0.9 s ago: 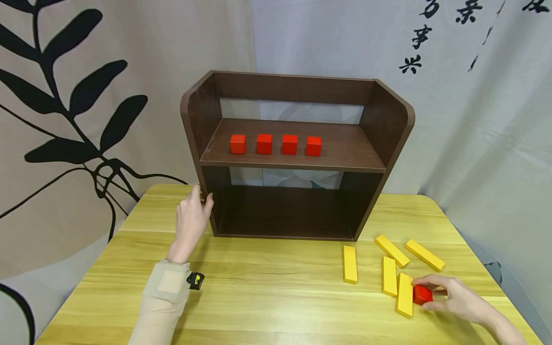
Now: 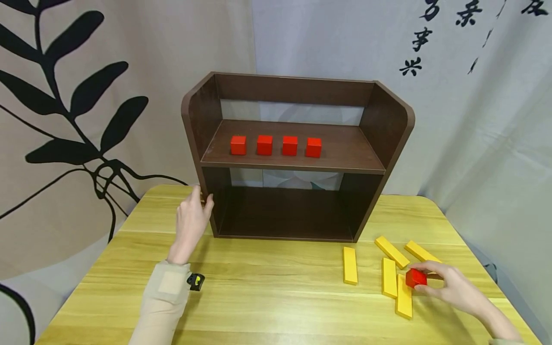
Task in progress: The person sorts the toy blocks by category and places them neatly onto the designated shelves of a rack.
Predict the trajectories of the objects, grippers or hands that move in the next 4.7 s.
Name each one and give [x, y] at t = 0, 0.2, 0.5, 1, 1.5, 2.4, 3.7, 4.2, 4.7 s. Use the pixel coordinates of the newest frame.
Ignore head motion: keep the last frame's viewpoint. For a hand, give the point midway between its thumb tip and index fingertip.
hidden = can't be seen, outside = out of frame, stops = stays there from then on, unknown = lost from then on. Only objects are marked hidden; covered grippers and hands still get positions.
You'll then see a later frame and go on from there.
red cube block: [416, 279] [410, 270] [401, 254] [385, 227] [375, 205] [355, 163] [340, 156] [336, 150] [335, 149]
right hand: [406, 277] [400, 269] [392, 254] [381, 228] [370, 206] [348, 163] [336, 159] [332, 155] [332, 155]

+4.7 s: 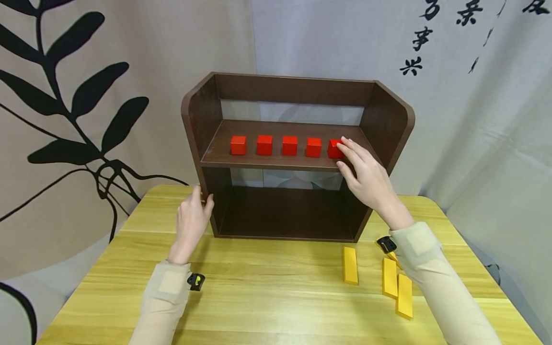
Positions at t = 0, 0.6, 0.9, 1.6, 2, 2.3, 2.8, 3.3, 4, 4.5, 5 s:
long yellow block: [350, 265] [350, 265] [350, 265] [350, 265] [350, 265] [350, 265] [348, 266] [345, 268] [336, 260] [319, 244] [296, 234]
right hand: [332, 155] [337, 163] [337, 160] [342, 208] [341, 240] [342, 255] [341, 259] [343, 266] [335, 260] [318, 245] [297, 236]

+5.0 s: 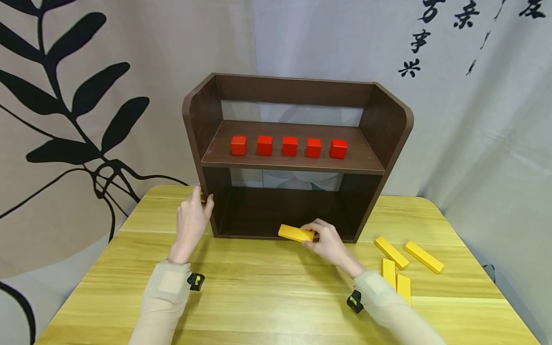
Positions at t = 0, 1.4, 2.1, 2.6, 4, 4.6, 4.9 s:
long yellow block: [296, 234] [259, 229] [248, 226] [247, 226] [241, 218] stops
right hand: [296, 236] [257, 231] [252, 231] [249, 238] [234, 239] [234, 238] [240, 239]

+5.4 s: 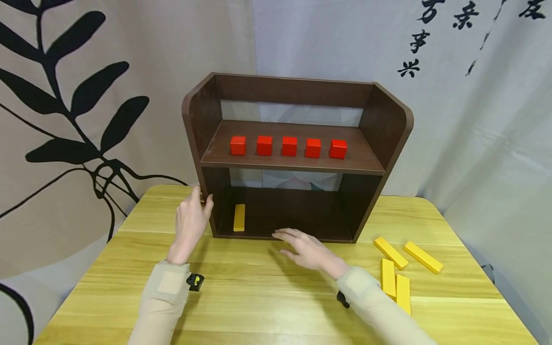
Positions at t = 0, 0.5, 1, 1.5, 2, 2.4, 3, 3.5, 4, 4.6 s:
long yellow block: [391, 253] [391, 253] [391, 253] [390, 251] [389, 249] [389, 244] [381, 243] [368, 244] [348, 239] [320, 232]
right hand: [272, 243] [331, 241] [371, 241] [383, 247] [382, 247] [384, 243] [375, 244] [362, 244] [342, 239] [314, 233]

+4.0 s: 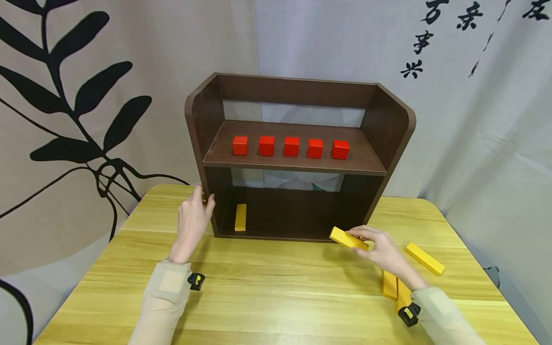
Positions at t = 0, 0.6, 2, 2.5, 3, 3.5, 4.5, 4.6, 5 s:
long yellow block: [349, 241] [321, 233] [286, 228] [276, 229] [271, 230] [271, 231] [267, 227] [266, 226] [262, 222]
right hand: [343, 240] [316, 234] [280, 230] [270, 230] [265, 232] [265, 237] [266, 242] [264, 242] [256, 243]

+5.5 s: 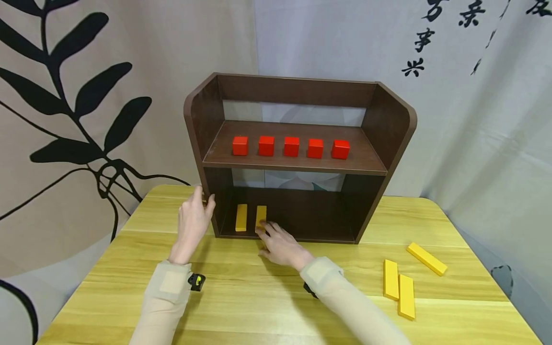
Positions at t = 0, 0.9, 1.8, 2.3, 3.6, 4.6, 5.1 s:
long yellow block: [391, 279] [391, 279] [391, 279] [391, 279] [391, 279] [379, 275] [369, 266]

